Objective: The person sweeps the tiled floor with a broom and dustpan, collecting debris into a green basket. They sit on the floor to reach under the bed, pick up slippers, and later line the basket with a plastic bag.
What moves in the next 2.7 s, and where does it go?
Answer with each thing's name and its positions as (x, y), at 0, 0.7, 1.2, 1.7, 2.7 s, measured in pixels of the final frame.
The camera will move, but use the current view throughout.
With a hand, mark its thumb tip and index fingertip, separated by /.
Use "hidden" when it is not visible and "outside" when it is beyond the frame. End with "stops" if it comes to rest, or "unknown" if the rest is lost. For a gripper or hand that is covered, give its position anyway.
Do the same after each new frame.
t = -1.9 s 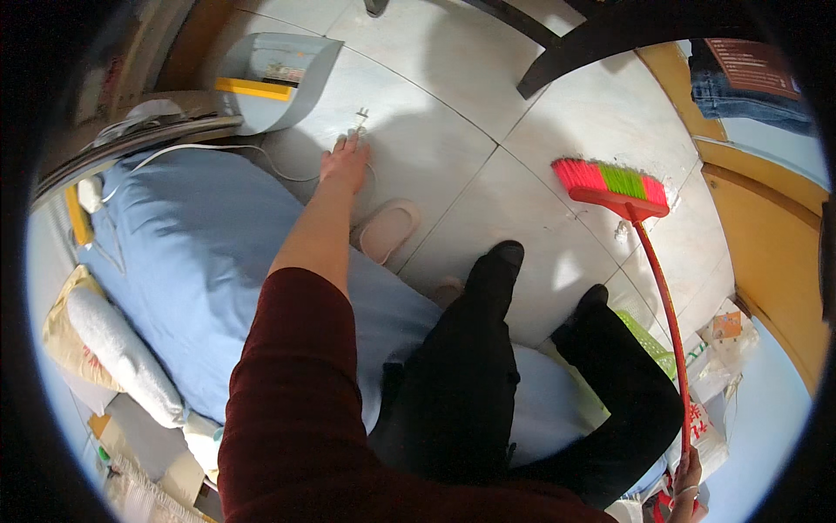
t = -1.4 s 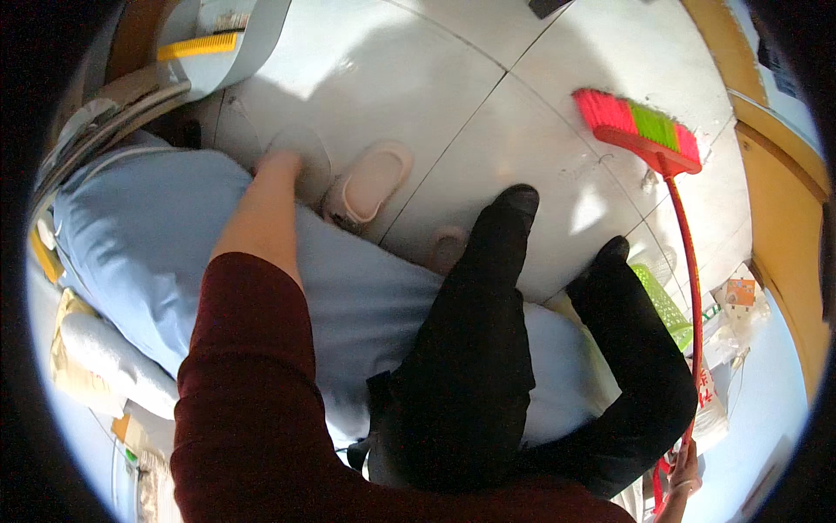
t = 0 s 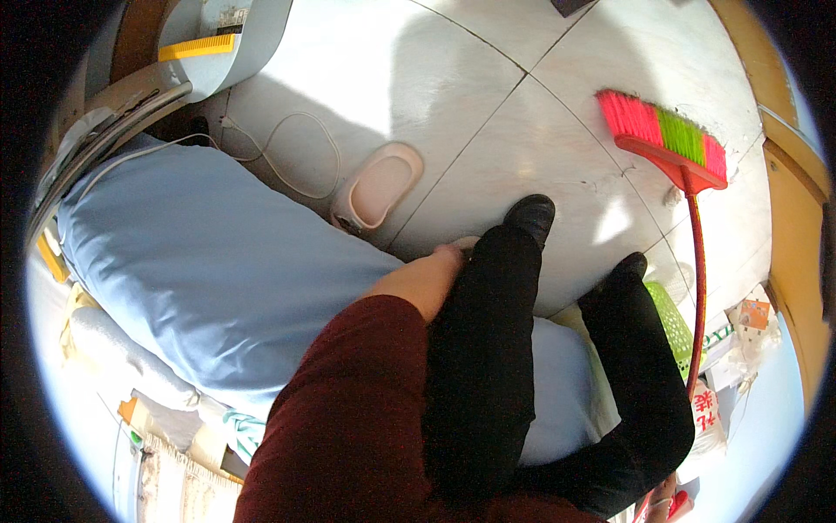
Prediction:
red broom with pink and green bristles: (682, 170) (685, 162) (683, 160) (689, 165) (671, 142)
pale pink slipper: (379, 187) (381, 175) (369, 175) (316, 144) (314, 168)
pale pink slipper: (464, 246) (424, 216) (404, 218) (357, 181) (354, 203)
left hand: (474, 250)/(471, 251) (390, 238)/(393, 228) (367, 222)/(357, 220) (315, 195)/(306, 196) (382, 311)/(382, 304)
right hand: (667, 468)/(664, 463) (669, 454)/(666, 451) (663, 448)/(659, 446) (665, 441)/(661, 441) (672, 420)/(671, 418)

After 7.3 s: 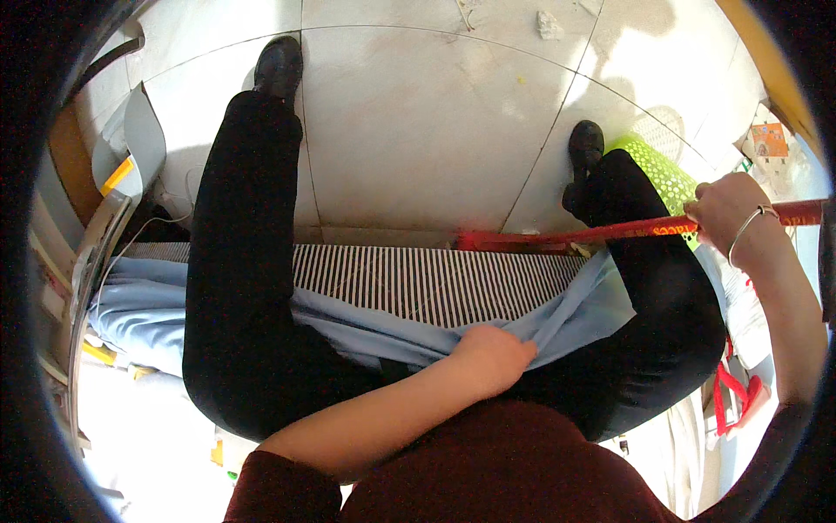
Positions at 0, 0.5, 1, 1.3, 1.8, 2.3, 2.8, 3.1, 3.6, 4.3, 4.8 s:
red broom with pink and green bristles: (481, 241) (462, 230) (438, 217) (432, 229) (433, 198) (435, 160) (559, 80) (534, 96) (481, 110) (774, 154) (799, 239)
light blue bed sheet: (418, 343) (417, 341) (414, 346) (406, 355) (418, 362) (401, 333) (388, 311) (381, 321) (465, 372) stops
left hand: (514, 360)/(513, 355) (516, 362)/(514, 356) (519, 368)/(514, 363) (512, 365)/(508, 365) (514, 366)/(510, 366) (519, 364)/(517, 359) (516, 303)/(514, 295) (500, 298)/(509, 283) (440, 315)/(443, 289) (446, 355)/(450, 334) (479, 361)/(491, 345)

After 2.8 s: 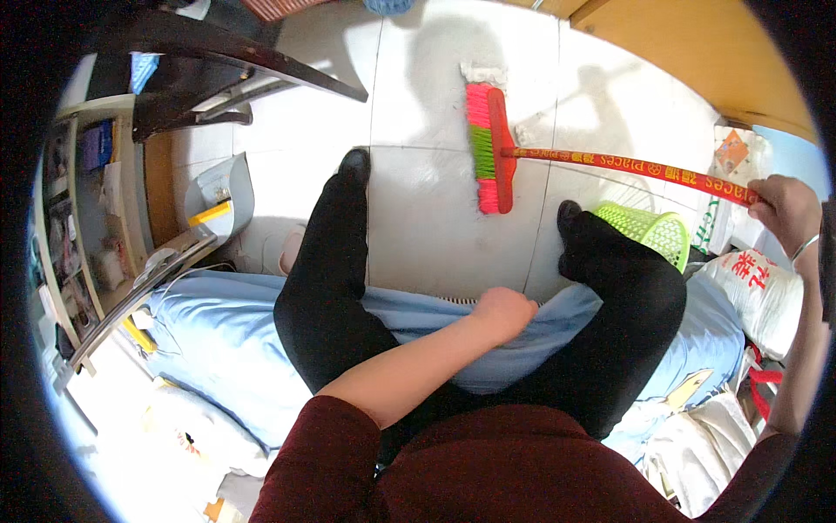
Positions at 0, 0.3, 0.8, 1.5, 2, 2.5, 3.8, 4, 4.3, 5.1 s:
red broom with pink and green bristles: (504, 152) (474, 144) (465, 163) (608, 122) (728, 178) (679, 157) (536, 75) (649, 89) (736, 192) (706, 226)
light blue bed sheet: (425, 318) (419, 317) (483, 361) stops
left hand: (521, 317)/(519, 314) (507, 311)/(512, 300) (463, 328)/(465, 309) (464, 317)/(465, 296) (483, 300)/(487, 281) (455, 305)/(454, 285) (379, 302)/(376, 299) (375, 299)/(373, 297) (395, 306)/(391, 290) (620, 236)/(613, 205)
right hand: (759, 213)/(761, 199) (743, 262)/(749, 257) (690, 203)/(699, 193) (714, 321)/(714, 307) (687, 332)/(689, 314) (687, 259)/(681, 260) (674, 241)/(668, 197) (698, 266)/(695, 233) (712, 305)/(714, 284) (686, 358)/(687, 340)

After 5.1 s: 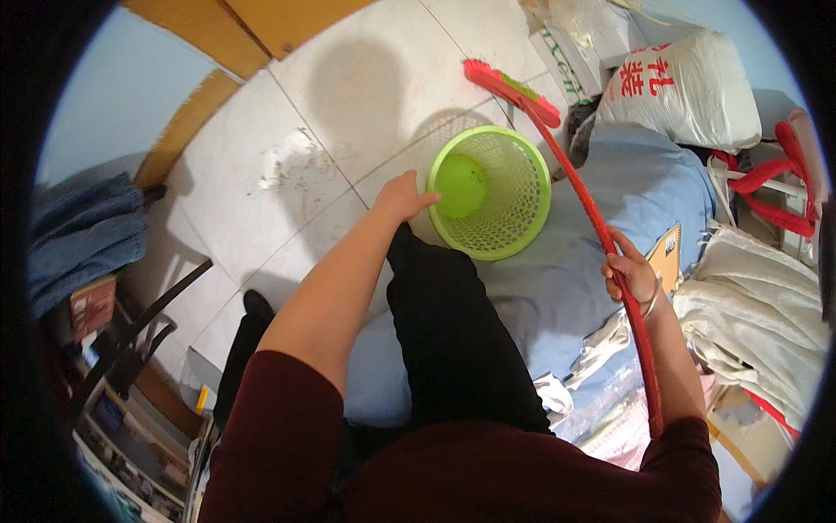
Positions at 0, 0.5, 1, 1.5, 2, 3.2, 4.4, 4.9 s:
red broom with pink and green bristles: (517, 97) (500, 81) (526, 170) (357, 176) (478, 99) (281, 36) (148, 72) (103, 206)
green plastic basket: (486, 192) (343, 103) (175, 212) (138, 277) (127, 322) (127, 402) (130, 433) (128, 434)
left hand: (434, 198)/(411, 173) (295, 150)/(298, 141) (162, 277)/(168, 257) (138, 346)/(138, 319) (133, 383)/(129, 353) (157, 457)/(151, 428) (171, 471)/(165, 450) (168, 466)/(161, 444)
right hand: (612, 257)/(607, 228) (581, 244)/(586, 212) (488, 319)/(500, 298) (375, 376)/(397, 341) (430, 298)/(457, 264) (409, 407)/(427, 313) (260, 252)/(269, 191) (407, 477)/(351, 329)

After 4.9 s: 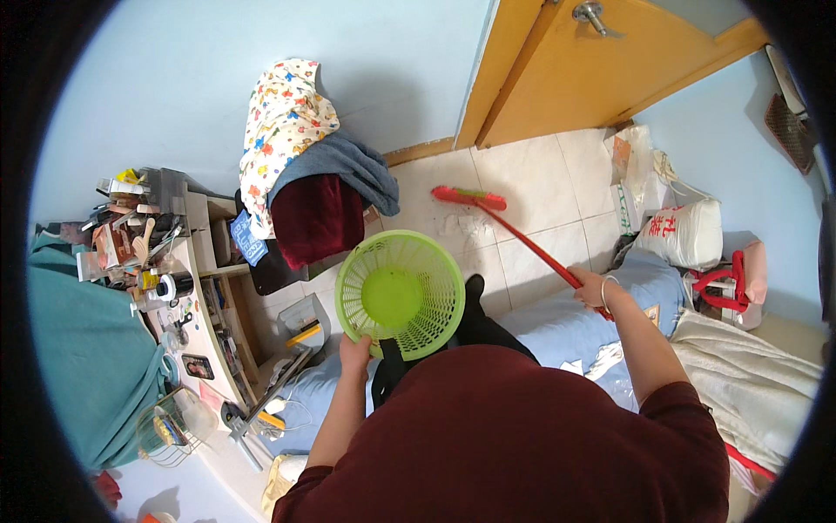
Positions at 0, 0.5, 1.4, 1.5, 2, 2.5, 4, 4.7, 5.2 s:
red broom with pink and green bristles: (472, 200) (486, 217) (483, 215) (475, 202) (457, 156) (462, 169) (443, 169) (416, 198) (419, 197)
green plastic basket: (400, 295) (396, 301) (415, 291) (416, 288) (401, 315) (380, 314) stops
left hand: (367, 338)/(361, 326) (367, 345)/(361, 334) (392, 327)/(381, 323) (395, 327)/(383, 323) (409, 361)/(402, 357) (408, 329)/(409, 329) (433, 382)/(431, 381) (475, 380)/(473, 380) (448, 382)/(444, 380)
right hand: (575, 296)/(566, 270) (527, 326)/(527, 304) (570, 306)/(565, 299) (568, 291)/(565, 283) (567, 241)/(551, 217) (581, 232)/(565, 206) (519, 220)/(503, 206) (462, 174)/(455, 176) (464, 93)/(460, 86)

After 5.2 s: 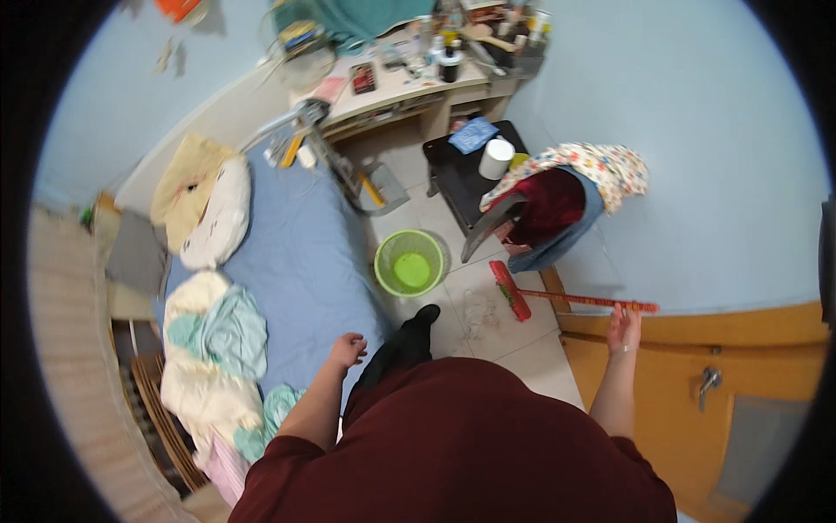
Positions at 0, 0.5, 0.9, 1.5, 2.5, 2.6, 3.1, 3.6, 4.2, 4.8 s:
wooden door with frosted glass panel: (705, 425) (705, 425) (705, 425) (685, 413) outside outside outside outside hidden hidden
left hand: (365, 340)/(363, 337) (335, 332)/(334, 327) (333, 325)/(333, 324) (353, 341)/(349, 335) (437, 280)/(434, 278) (468, 292)/(466, 287) (587, 362)/(582, 354) (658, 371)/(653, 365) (684, 304)/(678, 299) (690, 336)/(682, 331)
right hand: (634, 307)/(636, 303) (650, 270)/(654, 270) (722, 355)/(721, 363) (696, 374)/(706, 382) (564, 522)/outside (541, 516)/(535, 511) (545, 522)/(546, 512) (630, 466)/(627, 461) (738, 374)/(737, 377) (769, 319)/(770, 315)

